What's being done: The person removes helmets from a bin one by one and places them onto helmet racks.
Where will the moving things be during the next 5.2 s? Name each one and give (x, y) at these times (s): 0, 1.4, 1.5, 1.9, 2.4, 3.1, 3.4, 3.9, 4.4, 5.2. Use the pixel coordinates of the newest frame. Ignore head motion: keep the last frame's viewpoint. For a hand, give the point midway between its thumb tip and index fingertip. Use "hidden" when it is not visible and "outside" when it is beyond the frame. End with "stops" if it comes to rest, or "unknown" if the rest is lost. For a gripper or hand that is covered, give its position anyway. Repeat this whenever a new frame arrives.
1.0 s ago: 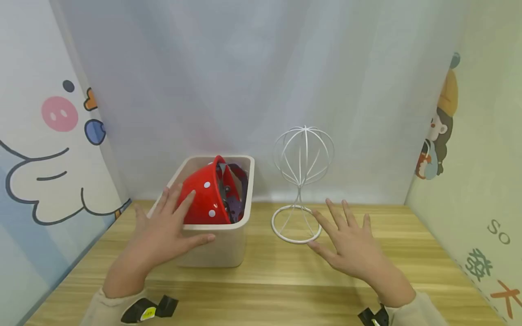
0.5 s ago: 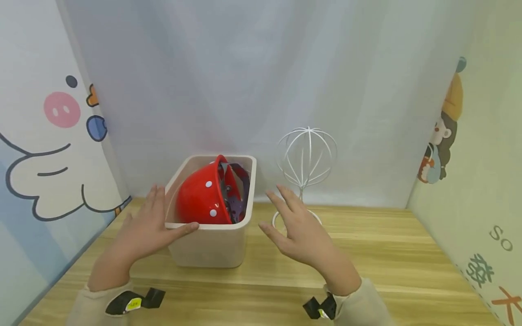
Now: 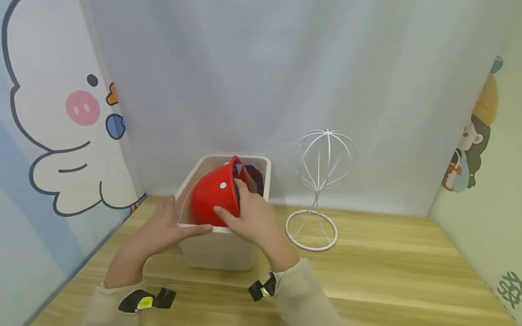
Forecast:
red hard hat: (219, 193) (222, 192) (223, 190) (223, 183) (235, 157) (302, 135) (316, 135) (335, 127) (332, 138) (320, 152)
right hand: (227, 191) (229, 175) (232, 172) (240, 166) (270, 148) (343, 137) (357, 137) (374, 139) (369, 149) (352, 161)

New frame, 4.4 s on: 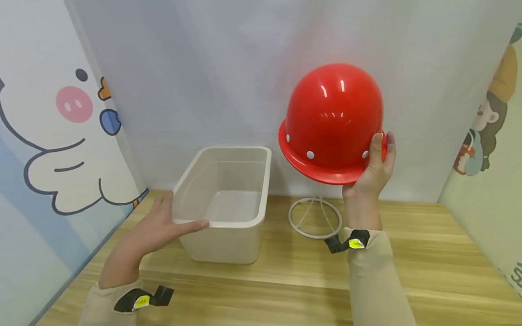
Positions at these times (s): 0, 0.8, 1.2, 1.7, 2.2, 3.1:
red hard hat: (333, 124) (320, 139) stops
right hand: (373, 133) (354, 147) (354, 149) (357, 152) (358, 153) (361, 166)

